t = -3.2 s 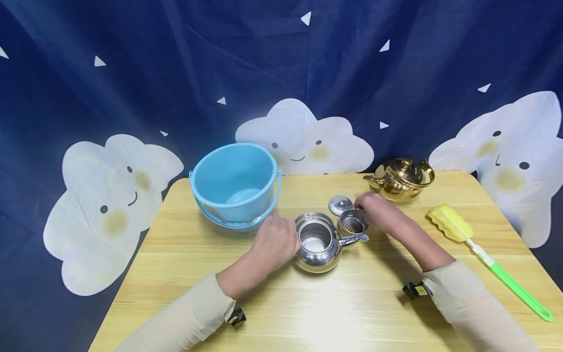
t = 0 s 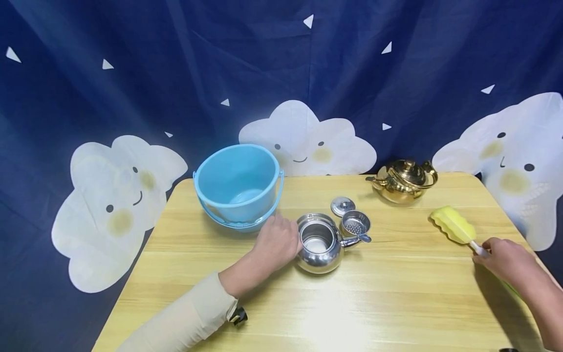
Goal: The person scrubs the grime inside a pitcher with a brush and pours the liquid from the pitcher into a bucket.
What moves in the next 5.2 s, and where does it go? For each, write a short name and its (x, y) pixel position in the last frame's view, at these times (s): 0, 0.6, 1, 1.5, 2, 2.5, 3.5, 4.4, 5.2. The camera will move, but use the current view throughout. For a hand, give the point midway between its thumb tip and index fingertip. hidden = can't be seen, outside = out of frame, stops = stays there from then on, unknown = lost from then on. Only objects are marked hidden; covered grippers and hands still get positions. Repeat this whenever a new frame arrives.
yellow sponge brush with green handle: hidden hidden (487, 242) (492, 232) (491, 226) (477, 216) (425, 207) (382, 216) (368, 220)

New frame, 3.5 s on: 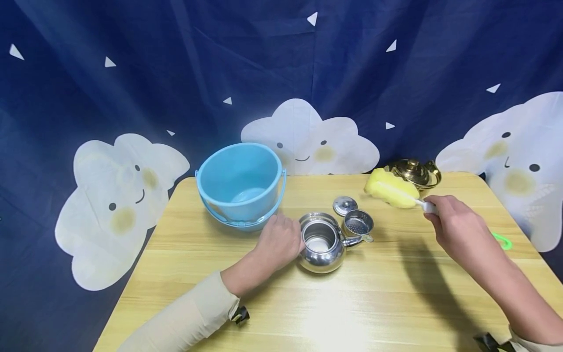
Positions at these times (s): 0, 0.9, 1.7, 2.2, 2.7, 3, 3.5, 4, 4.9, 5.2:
yellow sponge brush with green handle: (429, 207) (386, 216) (372, 220) (359, 218) (343, 222) (338, 221) (341, 221) (341, 223) (335, 221) (335, 224)
right hand: (428, 209) (383, 216) (373, 217) (357, 217) (339, 220) (335, 224) (338, 225) (338, 228) (333, 230) (337, 232)

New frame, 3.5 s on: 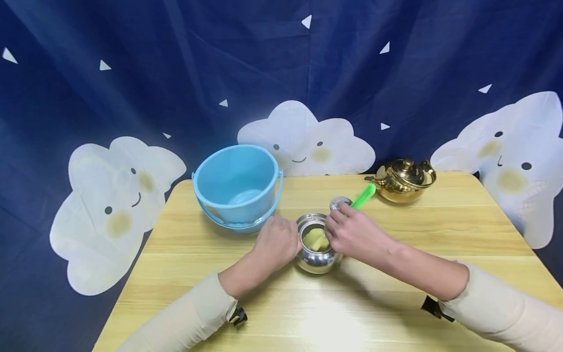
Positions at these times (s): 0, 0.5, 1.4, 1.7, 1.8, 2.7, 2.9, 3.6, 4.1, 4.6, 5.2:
yellow sponge brush with green handle: (338, 221) (338, 224) (332, 221) (332, 224) (332, 224) (336, 218) (336, 218) (337, 223) (335, 222) (329, 224) (324, 216)
right hand: (335, 225) (335, 228) (329, 230) (334, 232) (335, 233) (337, 227) (338, 229) (336, 230) (328, 228) (326, 231) (312, 229)

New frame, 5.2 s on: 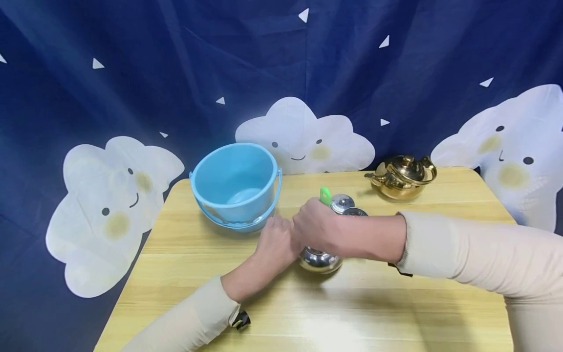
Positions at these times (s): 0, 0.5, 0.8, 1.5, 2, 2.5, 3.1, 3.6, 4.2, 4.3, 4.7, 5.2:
yellow sponge brush with green handle: (324, 215) (327, 213) (331, 213) (333, 215) (336, 216) (336, 222) (344, 217) (349, 213) (354, 211) (356, 210) (359, 208) (364, 206)
right hand: (312, 228) (324, 220) (331, 223) (329, 223) (331, 224) (334, 228) (343, 219) (349, 216) (357, 214) (358, 214) (362, 210) (364, 207)

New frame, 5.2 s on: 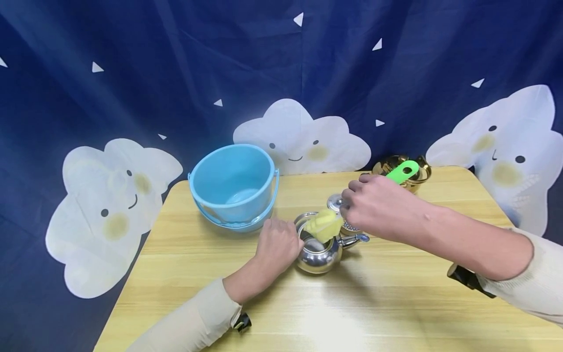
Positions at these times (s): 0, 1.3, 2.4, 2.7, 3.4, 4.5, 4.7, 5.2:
yellow sponge brush with green handle: (358, 204) (382, 197) (398, 205) (405, 208) (414, 212) (416, 226) stops
right hand: (358, 205) (370, 199) (401, 207) (407, 209) (416, 214) (417, 227) stops

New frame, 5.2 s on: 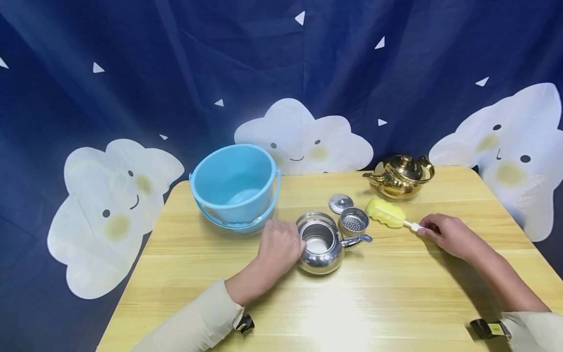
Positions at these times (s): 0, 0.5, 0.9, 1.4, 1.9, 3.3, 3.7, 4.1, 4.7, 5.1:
silver metal pitcher: (319, 245) (319, 245) (319, 245) (319, 245) (319, 245) (318, 243) (318, 230) (316, 207) (298, 169) hidden
left hand: (292, 239) (292, 239) (292, 239) (292, 239) (292, 240) (298, 226) (301, 218) (296, 192) (272, 151) unknown
right hand: (419, 231) (419, 227) (400, 220) (367, 230) (352, 243) (348, 248) (352, 232) (352, 208) (334, 164) unknown

